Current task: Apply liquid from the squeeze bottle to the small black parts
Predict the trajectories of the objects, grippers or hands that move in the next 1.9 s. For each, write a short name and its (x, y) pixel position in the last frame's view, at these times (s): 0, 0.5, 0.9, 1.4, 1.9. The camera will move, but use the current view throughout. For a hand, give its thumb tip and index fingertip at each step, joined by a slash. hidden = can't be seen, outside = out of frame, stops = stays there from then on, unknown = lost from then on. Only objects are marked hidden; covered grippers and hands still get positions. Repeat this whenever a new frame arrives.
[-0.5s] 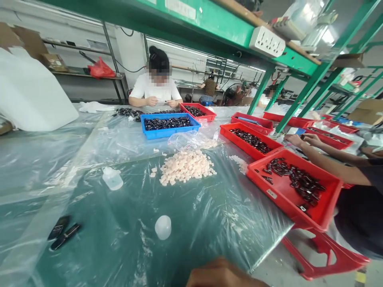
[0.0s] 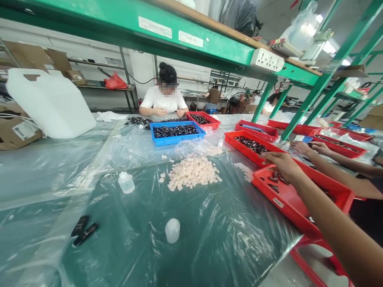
translucent squeeze bottle: (172, 230) (172, 230) (171, 230) (170, 211) (168, 216)
small black plastic part: (86, 234) (86, 234) (108, 230) (140, 225) (143, 229)
right hand: (259, 154)/(258, 156) (202, 231)/(195, 220) (167, 240)/(165, 222) (170, 220)/(167, 206) (175, 224)/(165, 210)

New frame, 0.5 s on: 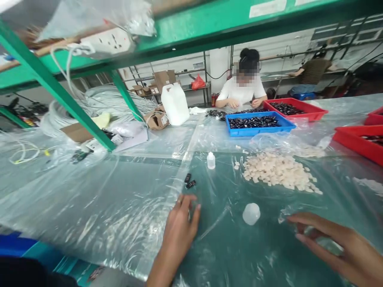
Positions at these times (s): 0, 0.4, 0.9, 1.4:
translucent squeeze bottle: (251, 214) (251, 210) (253, 193) (252, 197)
small black plastic part: (191, 184) (204, 187) (226, 192) (229, 197)
left hand: (197, 204)/(197, 200) (212, 186)/(209, 183) (227, 191)/(233, 190) (229, 196)/(237, 192)
right hand: (288, 230)/(278, 216) (248, 216)/(243, 201) (253, 200)/(250, 188) (258, 207)/(250, 190)

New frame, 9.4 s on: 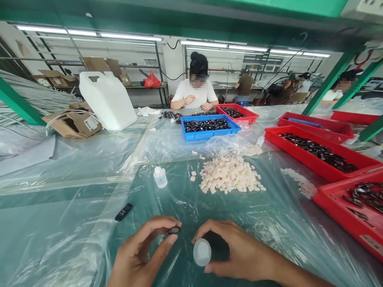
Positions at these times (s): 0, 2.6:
translucent squeeze bottle: (202, 252) outside

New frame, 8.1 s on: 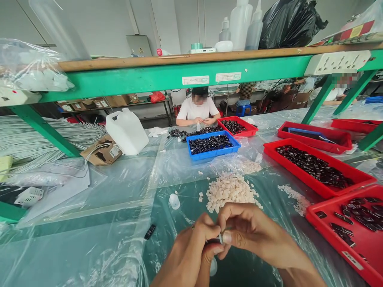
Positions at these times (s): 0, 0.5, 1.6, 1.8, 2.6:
small black plastic part: (214, 239) (214, 249) (207, 227) (225, 228) hidden
small translucent white cap: (221, 238) (222, 249) hidden hidden hidden
left hand: (212, 239)/(221, 239) (216, 250)/(217, 253) (215, 229)/(213, 236) (225, 223)/(224, 198) (142, 267)/(144, 271)
right hand: (221, 242)/(223, 238) (223, 255)/(224, 244) (214, 237)/(219, 224) (228, 227)/(230, 223) (254, 241)/(250, 235)

